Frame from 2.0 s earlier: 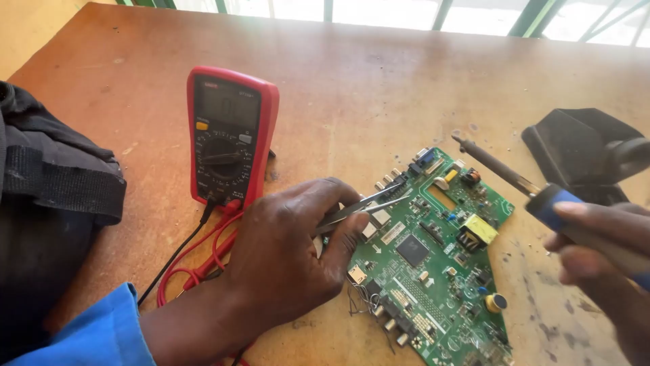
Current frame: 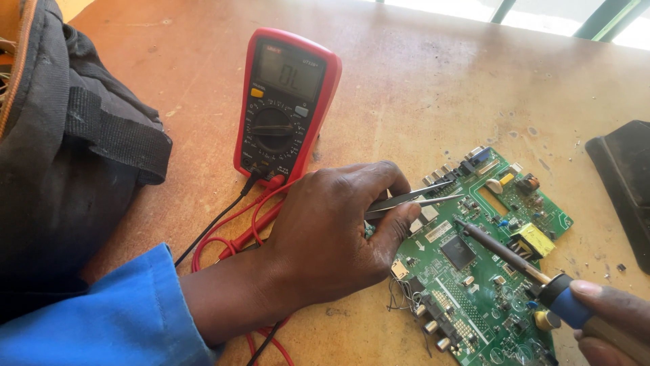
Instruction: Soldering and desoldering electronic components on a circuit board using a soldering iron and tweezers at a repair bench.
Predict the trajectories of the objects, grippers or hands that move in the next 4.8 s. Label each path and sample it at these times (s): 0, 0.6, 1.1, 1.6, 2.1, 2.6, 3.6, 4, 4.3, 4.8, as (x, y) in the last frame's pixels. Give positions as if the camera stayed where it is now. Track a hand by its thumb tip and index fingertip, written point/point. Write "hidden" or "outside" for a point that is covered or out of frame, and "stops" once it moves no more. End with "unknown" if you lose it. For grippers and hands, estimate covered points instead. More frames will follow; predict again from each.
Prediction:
blue-handled soldering iron: hidden (582, 292) (596, 264) (581, 212) (552, 204) (546, 182) (557, 230) (555, 228) (538, 225) (530, 227)
metal tweezers: (408, 200) (408, 198) (409, 201) (405, 203) (400, 193) (391, 188) (416, 188) (419, 188) stops
green circuit board: (475, 264) (475, 264) (475, 264) (475, 264) (473, 258) (481, 257) (474, 299) stops
left hand: (415, 211)/(399, 207) (414, 209)/(400, 209) (416, 206)/(400, 211) (416, 211)/(397, 212) (408, 201)/(389, 203) (394, 195)/(386, 200) (413, 197)/(402, 195) (416, 196)/(404, 196) (418, 200)/(405, 197) (420, 201)/(406, 198)

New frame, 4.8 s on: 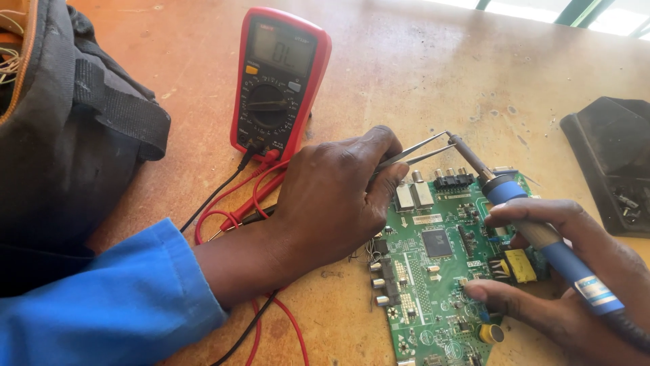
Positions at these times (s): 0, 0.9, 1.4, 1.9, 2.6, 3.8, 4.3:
metal tweezers: (403, 159) (402, 161) (404, 165) (410, 165) (410, 166) (421, 169) (421, 170)
left hand: (402, 168)/(389, 166) (403, 169)/(390, 165) (408, 176)/(394, 170) (413, 182)/(397, 174) (415, 180)/(399, 173) (414, 181)/(405, 177) (414, 181)/(405, 178)
right hand: (468, 289)/(495, 219) (461, 299)/(484, 220) (475, 291)/(494, 217) (466, 287)/(490, 216) (479, 296)/(494, 218) (470, 293)/(496, 216) (473, 296)/(499, 217)

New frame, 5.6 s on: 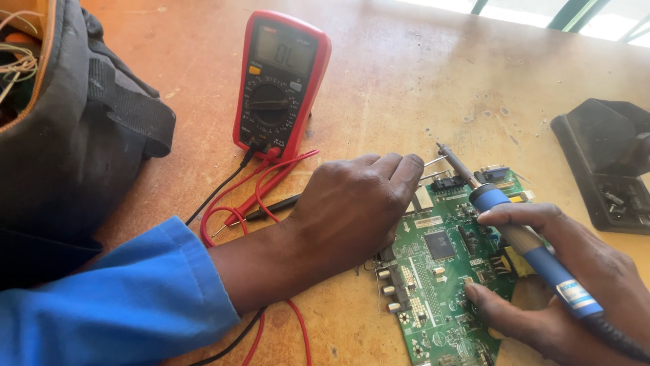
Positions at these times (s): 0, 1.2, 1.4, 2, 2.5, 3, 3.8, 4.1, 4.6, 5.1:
left hand: (388, 189)/(401, 188) (386, 191)/(402, 187) (390, 188)/(404, 184) (390, 188)/(404, 184) (390, 188)/(405, 184) (391, 188)/(403, 184) (401, 185)/(403, 186) (404, 183)/(403, 185) (410, 182)/(403, 184) (412, 184)/(402, 184)
right hand: (468, 292)/(486, 219) (474, 296)/(496, 222) (468, 295)/(493, 226) (481, 295)/(497, 226) (473, 297)/(494, 224) (469, 297)/(490, 226) (475, 298)/(488, 229) (470, 298)/(488, 228) (470, 301)/(479, 231) (464, 300)/(483, 232)

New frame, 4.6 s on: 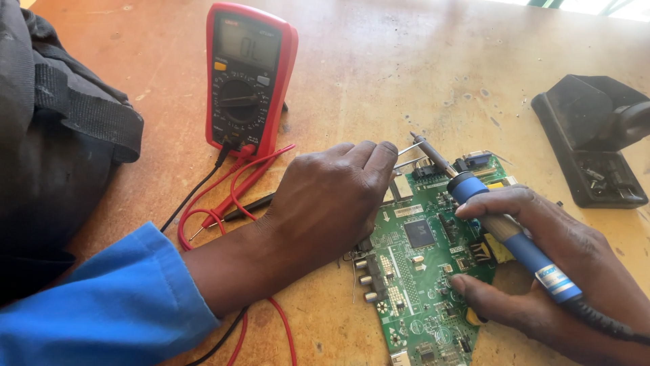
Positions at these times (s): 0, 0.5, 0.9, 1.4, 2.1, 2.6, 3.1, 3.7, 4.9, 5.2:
blue-handled soldering iron: (468, 190) (469, 190) (470, 189) (467, 191) (514, 174) (490, 228) (493, 202) (496, 175) (531, 143) (555, 140)
metal tweezers: (396, 161) (396, 160) (397, 160) (395, 161) (394, 160) (390, 156) (296, 142) (336, 175) stops
left hand: (386, 170)/(379, 173) (389, 172)/(379, 173) (387, 171)/(381, 172) (388, 170)/(380, 170) (387, 170)/(374, 167) (383, 165)/(373, 165) (315, 150)/(289, 152) (313, 135)/(326, 111) (301, 205)/(348, 204) (315, 220)/(345, 213)
right hand: (453, 286)/(459, 216) (447, 285)/(464, 217) (455, 283)/(468, 217) (463, 273)/(468, 219) (490, 242)/(516, 194) (498, 292)/(503, 257) unknown

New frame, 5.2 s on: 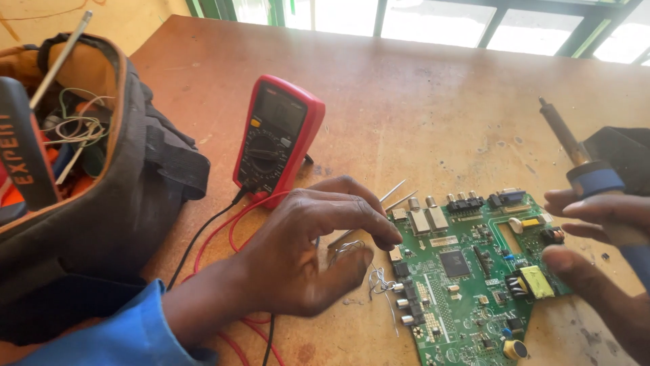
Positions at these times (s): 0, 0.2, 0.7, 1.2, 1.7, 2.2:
blue-handled soldering iron: (595, 183) (608, 180) (575, 196) (506, 240) (575, 251) (539, 309)
green circuit board: (470, 278) (470, 278) (470, 278) (470, 277) (488, 287) (485, 307)
tangled solder wire: (380, 285) (380, 285) (393, 257) (412, 244) (439, 332) hidden
left hand: (375, 252)/(399, 247) (390, 300)/(399, 293) (398, 263)/(404, 260) (400, 253)/(412, 241) (419, 340)/(430, 329) outside
right hand: (549, 253)/(570, 208) (567, 240)/(580, 205) (523, 282)/(551, 224) outside/(490, 279) outside/(557, 292) outside/(539, 363)

